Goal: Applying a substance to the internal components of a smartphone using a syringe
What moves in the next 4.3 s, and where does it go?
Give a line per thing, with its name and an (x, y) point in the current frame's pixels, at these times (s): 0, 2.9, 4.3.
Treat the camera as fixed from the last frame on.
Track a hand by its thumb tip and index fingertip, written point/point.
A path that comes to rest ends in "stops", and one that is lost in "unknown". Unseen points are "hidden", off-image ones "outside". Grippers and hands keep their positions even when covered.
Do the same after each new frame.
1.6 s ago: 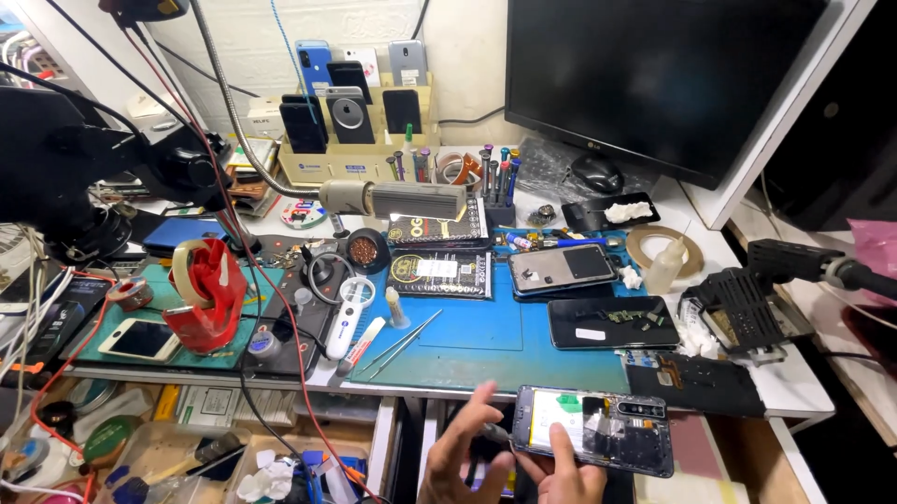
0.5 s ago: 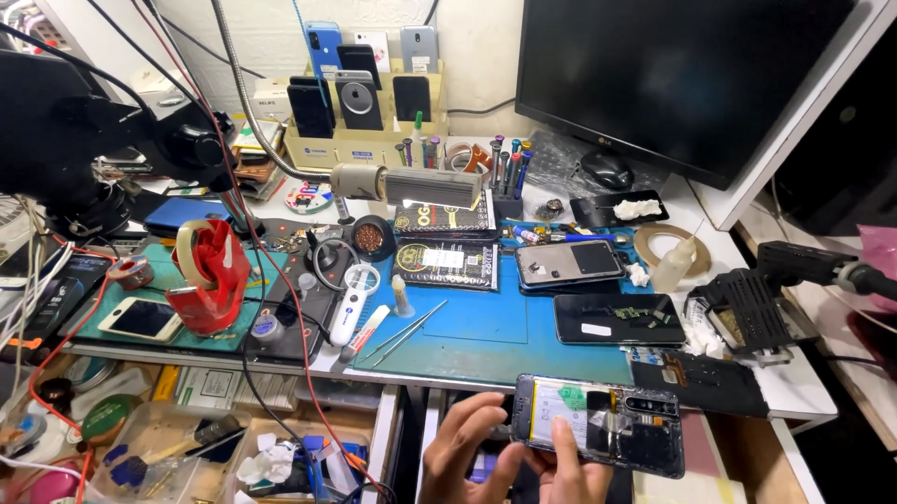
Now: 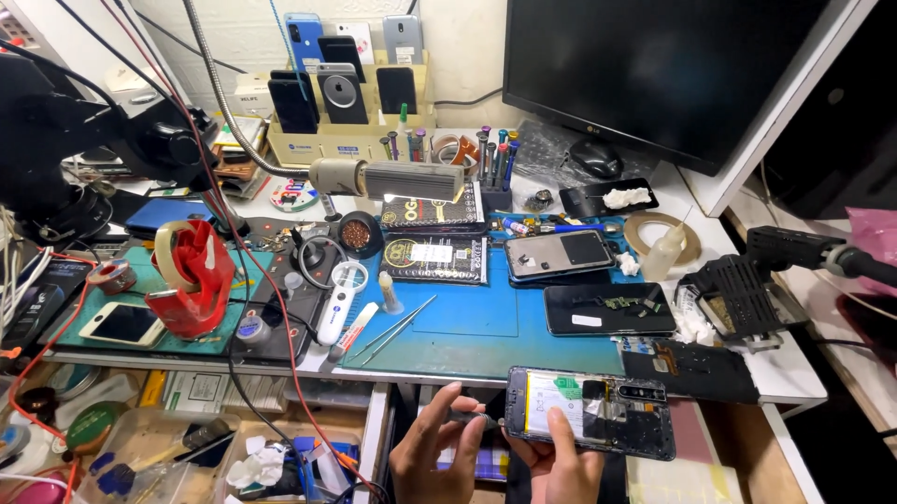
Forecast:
opened smartphone with exposed battery: (589, 412) (546, 415) (512, 411)
slim dark precision screwdriver: (476, 421) (422, 408) (436, 402)
left hand: (478, 420)/(455, 387) (409, 400)/(388, 384) (431, 394)/(408, 377)
right hand: (552, 411)/(556, 414) (524, 427)/(538, 411) (515, 422)/(499, 414)

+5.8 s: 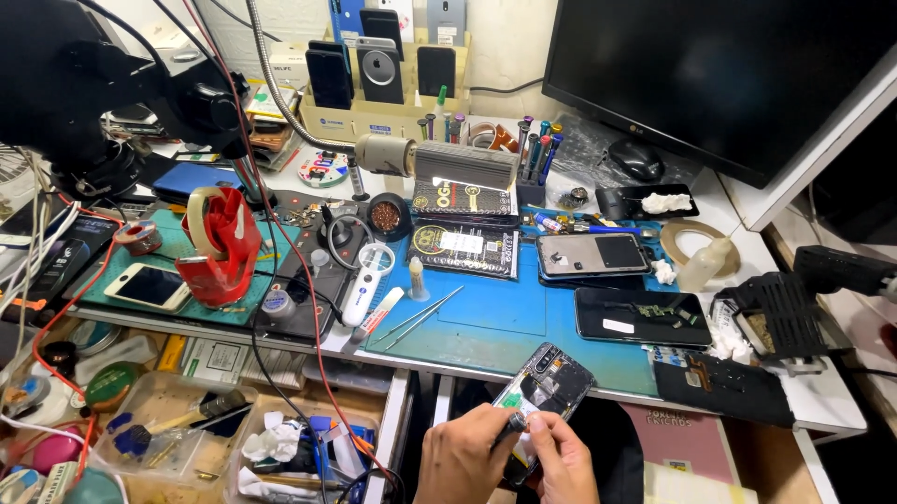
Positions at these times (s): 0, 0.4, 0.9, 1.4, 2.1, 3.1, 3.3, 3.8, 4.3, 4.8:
opened smartphone with exposed battery: (535, 407) (533, 409) (533, 406) (531, 411) (534, 406) (534, 408) (536, 408) (535, 407) (532, 411) (615, 397)
slim dark precision screwdriver: (510, 426) (519, 428) (517, 428) (398, 384) (484, 419) (484, 419) (487, 415) (492, 419) (473, 420) (497, 432)
left hand: (518, 422)/(510, 422) (522, 421)/(503, 436) (528, 435)/(525, 427) (414, 375)/(420, 398) (491, 418)/(477, 411) (497, 417)/(478, 414) (503, 423)/(478, 407) (509, 426)/(486, 410) (491, 421)/(456, 404) (515, 432)/(485, 424)
right hand: (536, 417)/(522, 419) (533, 421)/(521, 428) (531, 422)/(519, 429) (535, 419)/(530, 434) (535, 422)/(525, 435) (535, 421)/(521, 429) (538, 419)/(525, 429) (537, 416)/(525, 425) (520, 439)/(526, 430) (579, 421)/(586, 394)

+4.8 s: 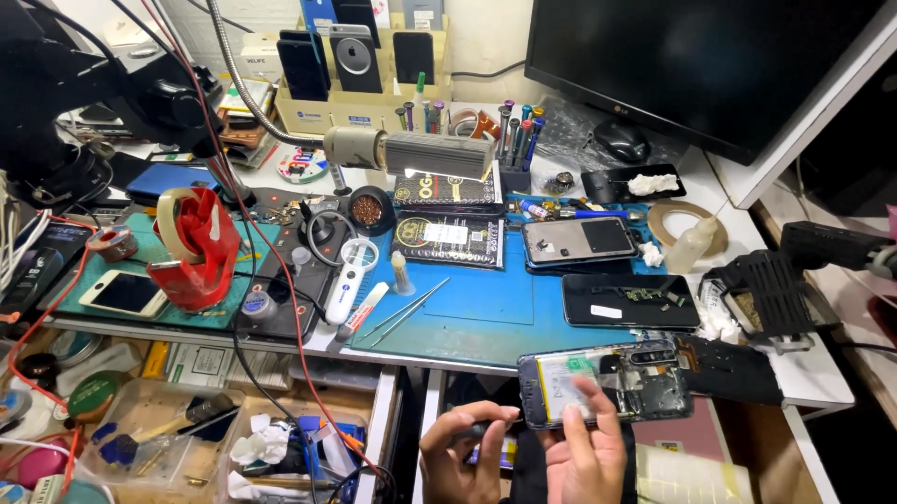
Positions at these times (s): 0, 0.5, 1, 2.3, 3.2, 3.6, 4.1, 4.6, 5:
opened smartphone with exposed battery: (604, 384) (607, 387) (605, 387) (573, 389) (570, 394) (571, 399) (566, 393) (565, 395) (570, 399)
slim dark precision screwdriver: (481, 427) (486, 430) (487, 429) hidden (529, 458) (518, 463) (519, 464) (522, 464) hidden
left hand: (500, 426)/(467, 420) (507, 429)/(481, 422) (507, 427)/(482, 418) (529, 425)/(539, 394) (580, 460)/(571, 407) (564, 469)/(563, 415) (559, 470)/(551, 422) (533, 469)/(573, 430) (540, 428)/(547, 411)
right hand: (569, 409)/(575, 382) (566, 414)/(569, 430) (565, 413)/(565, 432) (545, 409)/(531, 392) (552, 416)/(550, 378) (552, 419)/(553, 380) (540, 416)/(545, 377) (543, 419)/(546, 379) (551, 417)/(551, 381)

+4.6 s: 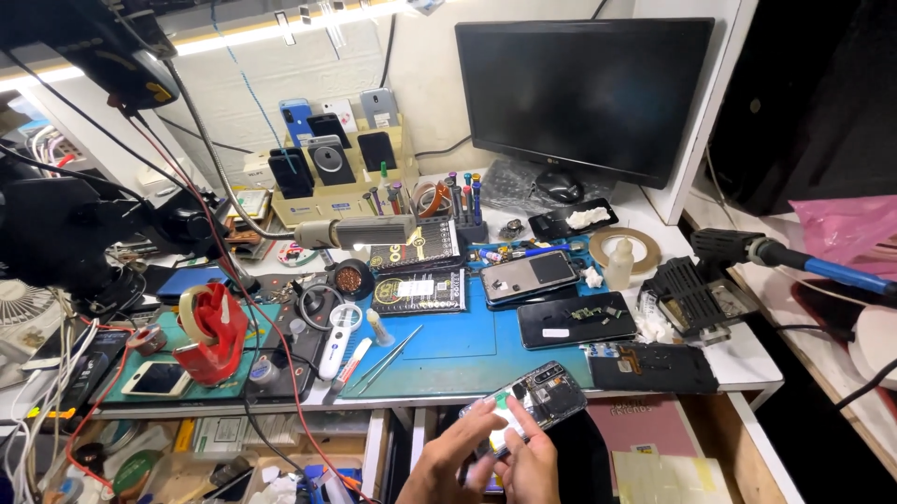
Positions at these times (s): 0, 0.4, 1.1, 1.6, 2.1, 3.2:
opened smartphone with exposed battery: (524, 407) (527, 410) (522, 411) (523, 410) (526, 412) (497, 412)
slim dark precision screwdriver: (469, 461) hidden hidden hidden hidden (391, 409)
left hand: (482, 466)/(506, 425) (485, 430)/(485, 413) (486, 452)/(495, 422) (485, 447)/(497, 420) (484, 432)/(484, 409) (399, 412)/(381, 369)
right hand: (506, 431)/(508, 397) (509, 427)/(511, 397) (509, 428)/(510, 397) (509, 428)/(511, 397) (511, 429)/(511, 401) (491, 437)/(496, 441)

